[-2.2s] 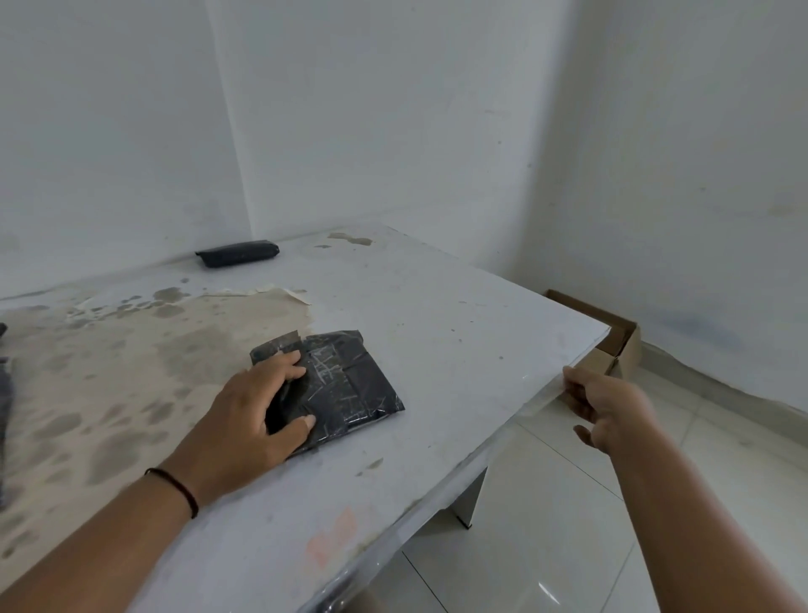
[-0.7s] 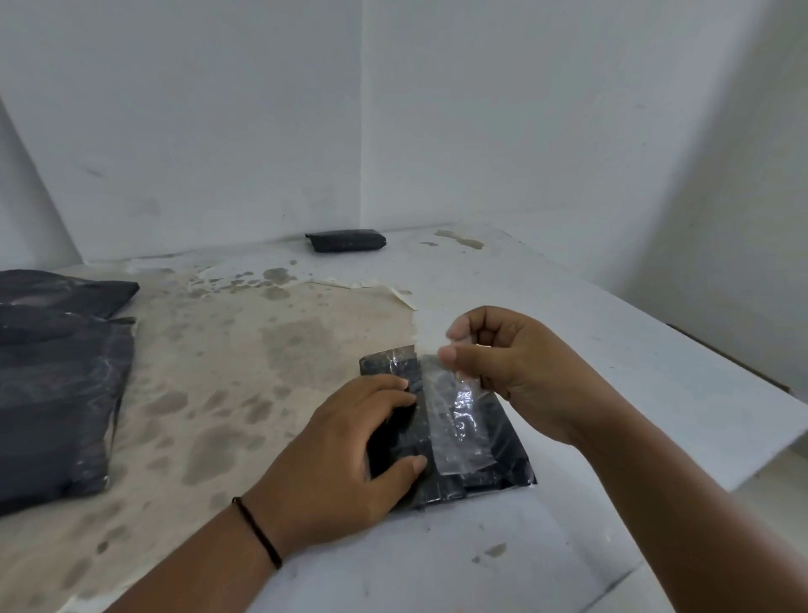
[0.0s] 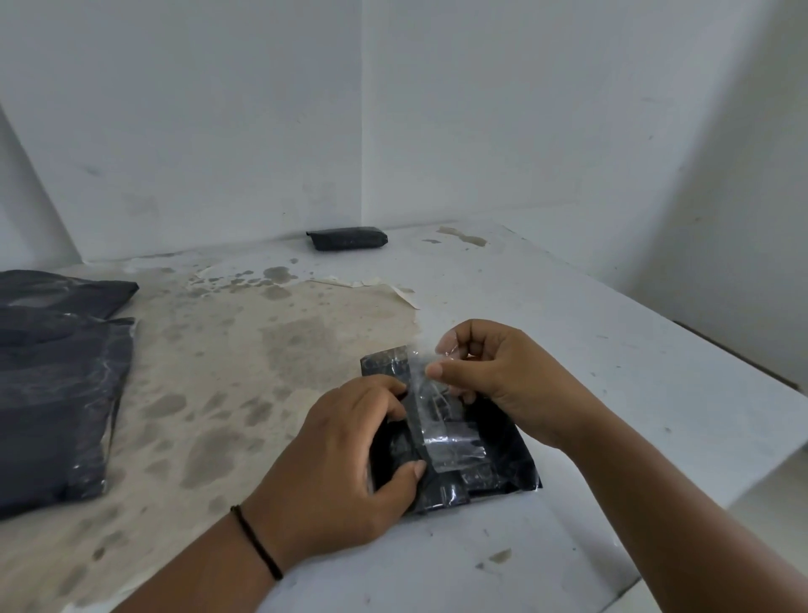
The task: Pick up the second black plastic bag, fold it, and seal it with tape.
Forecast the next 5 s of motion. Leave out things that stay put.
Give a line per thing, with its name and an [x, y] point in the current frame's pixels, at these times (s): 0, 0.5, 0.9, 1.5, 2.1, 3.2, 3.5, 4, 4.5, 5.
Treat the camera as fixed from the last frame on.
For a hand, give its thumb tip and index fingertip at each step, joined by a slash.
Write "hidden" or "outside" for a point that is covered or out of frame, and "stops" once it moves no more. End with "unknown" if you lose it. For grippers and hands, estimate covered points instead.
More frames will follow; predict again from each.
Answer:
square black plastic parcel: [447, 432] [446, 432] [445, 430] [447, 430] [457, 440] [449, 441] [444, 366] [264, 370] [227, 307] [240, 264]
strip of clear tape: [443, 411] [442, 409] [443, 410] [446, 415] [460, 429] [446, 430] hidden hidden hidden hidden
left hand: [423, 471]/[410, 426] [420, 468]/[440, 431] [417, 473]/[436, 438] [420, 461]/[456, 456] [447, 422]/[449, 394] [454, 540]/[440, 360] [360, 459]/[289, 300] [205, 355]/[235, 348] [105, 306]/[109, 290] [93, 364]/[105, 346]
right hand: [426, 373]/[436, 359] [413, 370]/[432, 362] [413, 361]/[435, 373] [442, 346]/[465, 324] [455, 440]/[436, 358] [468, 521]/[438, 418] [508, 346]/[503, 384] [342, 309]/[334, 332] [274, 290]/[267, 298] [278, 252]/[307, 237]

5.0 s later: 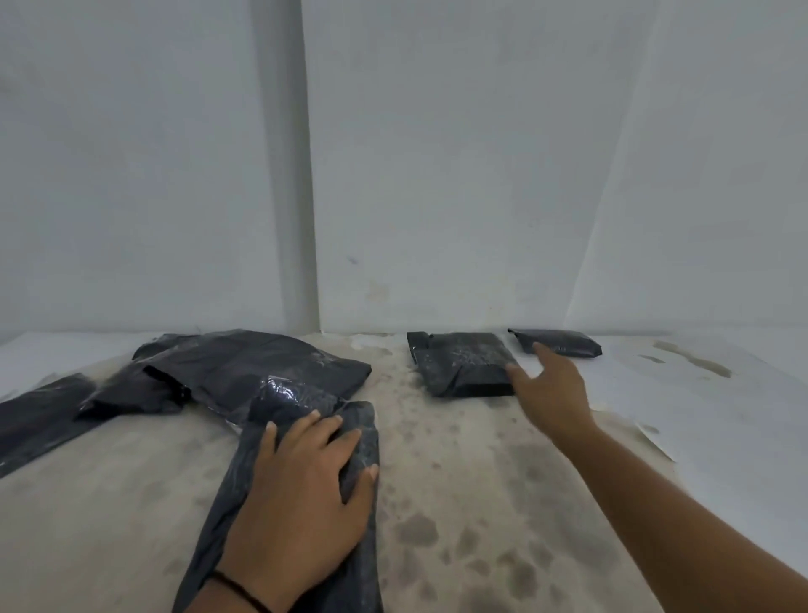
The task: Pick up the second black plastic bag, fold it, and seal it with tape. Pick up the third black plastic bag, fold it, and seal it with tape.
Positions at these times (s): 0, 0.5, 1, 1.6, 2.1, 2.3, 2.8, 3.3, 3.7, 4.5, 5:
square black plastic parcel: [463, 364] [473, 353] stops
small black plastic bag: [43, 421] [43, 421] [43, 421] [43, 421] [43, 421] [7, 427] [112, 385] [267, 458] [317, 478] [309, 500] [317, 515]
left hand: [371, 470]/[358, 437] [370, 474]/[352, 455] [371, 469]/[353, 449] [210, 398]/[218, 412] [47, 423]/outside [8, 451]/outside [104, 362]/[16, 318] [245, 436]/[208, 403] [291, 454]/[280, 410] [297, 512]/[312, 466] [222, 439]/[292, 453]
right hand: [511, 362]/[534, 346] [464, 380]/[476, 354] [456, 384]/[468, 350] [402, 453]/[408, 439] [384, 456]/[390, 432] [381, 455]/[386, 426] [389, 436]/[397, 428] [300, 515]/[314, 441] [355, 432]/[343, 433] [343, 484]/[327, 462] [365, 462]/[337, 476]

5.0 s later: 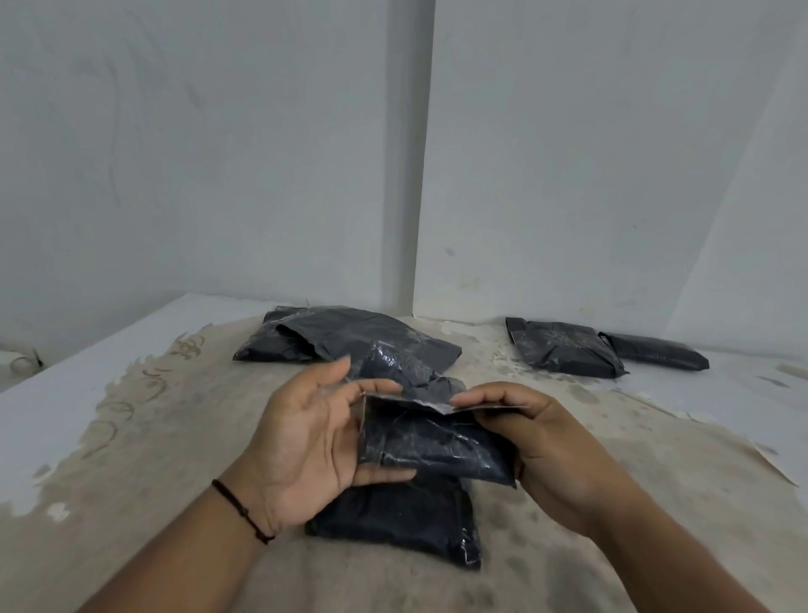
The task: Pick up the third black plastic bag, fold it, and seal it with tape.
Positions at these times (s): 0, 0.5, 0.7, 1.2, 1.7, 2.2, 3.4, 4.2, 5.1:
small black plastic bag: [439, 440] [416, 419] [426, 422] [436, 451] [640, 567] outside outside outside outside
left hand: [368, 369]/[411, 395] [394, 407]/[391, 399] [405, 416]/[404, 402] [451, 463]/[457, 448] [697, 575]/[695, 542] outside outside outside outside
right hand: [471, 415]/[455, 414] [465, 400]/[447, 404] [462, 403]/[478, 379] [464, 389]/[466, 371] [711, 515]/[709, 513] unknown

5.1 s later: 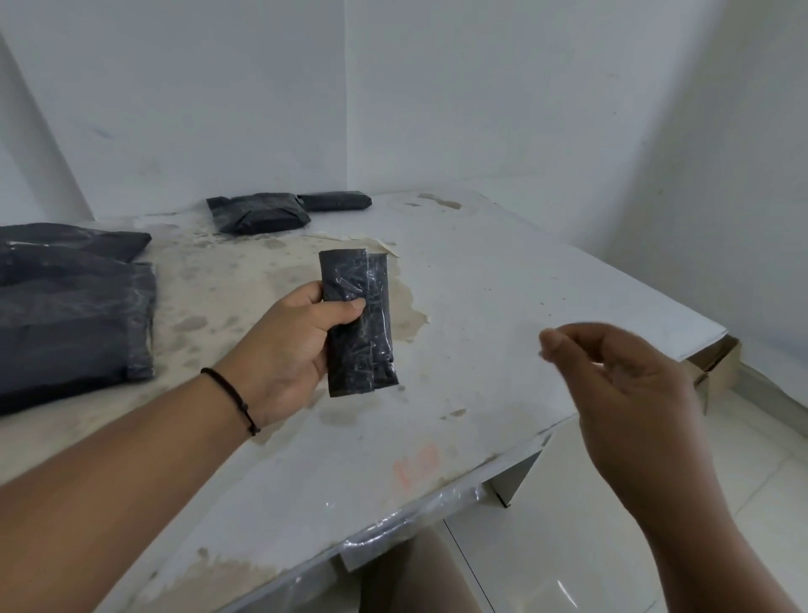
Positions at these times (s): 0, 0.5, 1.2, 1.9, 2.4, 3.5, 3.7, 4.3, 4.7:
small black plastic bag: [359, 321] [282, 322] [221, 386] [251, 386] [260, 386] [248, 389] [263, 395] [263, 468] [267, 478]
strip of clear tape: [545, 398] [411, 342] [233, 394] [283, 378] [295, 376] [270, 374] hidden hidden hidden
left hand: [367, 306]/[375, 291] [281, 294]/[303, 265] [231, 320]/[273, 281] [253, 324]/[292, 289] [257, 325]/[296, 286] [242, 330]/[256, 304] [226, 375]/[198, 284] [229, 480]/[238, 437] [263, 478]/[267, 465]
right hand: [553, 331]/[546, 347] [408, 258]/[423, 255] [174, 293]/[235, 286] [245, 289]/[296, 294] [253, 277]/[317, 254] [256, 416]/[287, 423] [290, 409]/[299, 411] [286, 489]/[290, 457] [278, 493]/[280, 475]

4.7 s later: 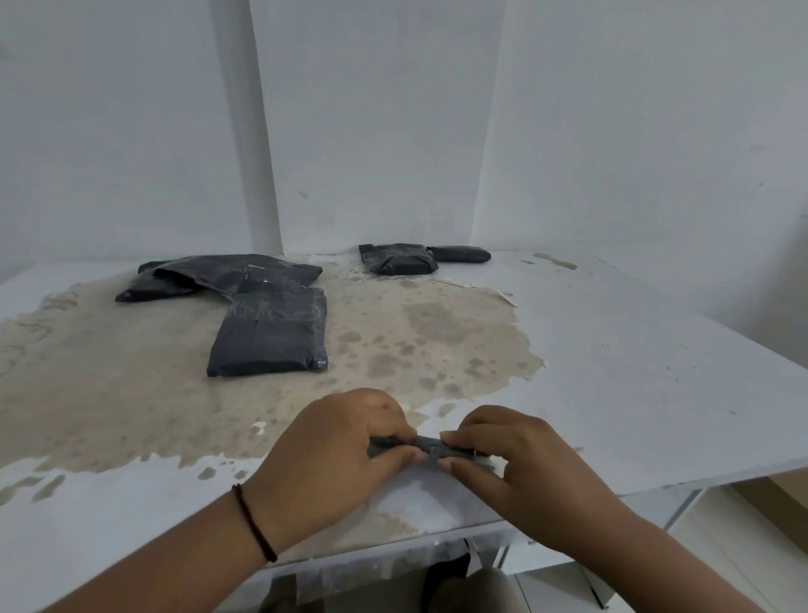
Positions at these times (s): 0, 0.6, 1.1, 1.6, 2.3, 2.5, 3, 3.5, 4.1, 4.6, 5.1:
small black plastic bag: [427, 451] [426, 456] [422, 452] [425, 451] [427, 463] [424, 452] [447, 400] [417, 322] [482, 255] [466, 264] [461, 259]
left hand: [428, 448]/[426, 443] [403, 425]/[405, 434] [381, 438]/[400, 420] [383, 417]/[394, 416] [379, 430]/[385, 436] [389, 414]/[388, 430] [374, 361]/[368, 396] [398, 330]/[416, 327] [405, 320]/[399, 291] [410, 340]/[410, 329] [407, 341]/[401, 316]
right hand: [439, 461]/[430, 456] [451, 434]/[444, 459] [467, 457]/[468, 466] [483, 459]/[470, 458] [472, 436]/[495, 476] [454, 437]/[441, 419] [474, 423]/[469, 404] [427, 353]/[443, 350] [495, 251]/[496, 257] [448, 275]/[456, 264] [441, 267]/[452, 259]

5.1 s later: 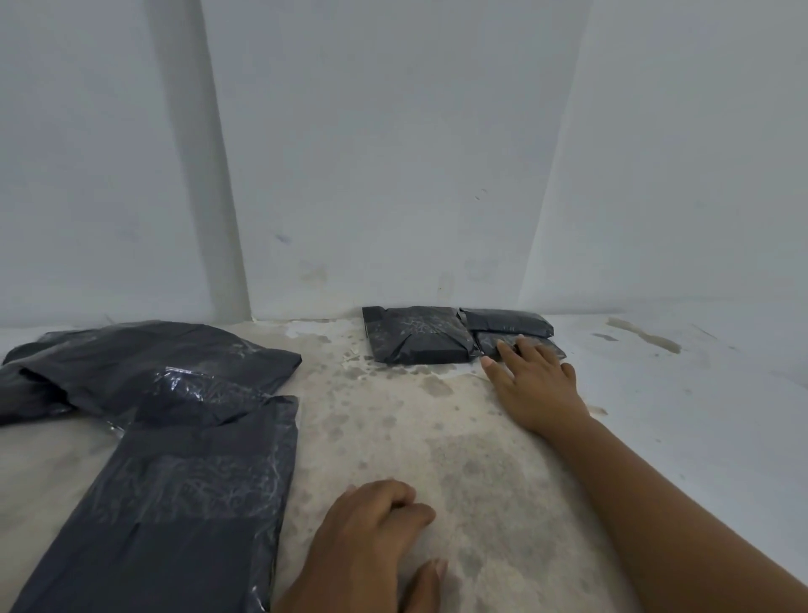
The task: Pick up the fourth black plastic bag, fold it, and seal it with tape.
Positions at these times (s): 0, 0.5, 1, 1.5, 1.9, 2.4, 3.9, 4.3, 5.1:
large black plastic bag: [162, 372] [162, 372] [162, 372] [169, 368] [157, 342] outside [438, 593] [418, 597] outside
left hand: [446, 569]/[432, 501] [456, 581]/[447, 524] [259, 399]/[262, 363] [110, 387]/[78, 431] [64, 325]/[51, 353] outside outside/[375, 547] outside/[341, 533] outside/[335, 536]
right hand: [488, 358]/[500, 337] [492, 357]/[505, 335] [384, 410]/[397, 381] [327, 448]/[337, 420] [319, 446]/[325, 426] outside/[138, 513] [584, 581]/[507, 528] [560, 539]/[499, 516] [520, 610]/[473, 542]

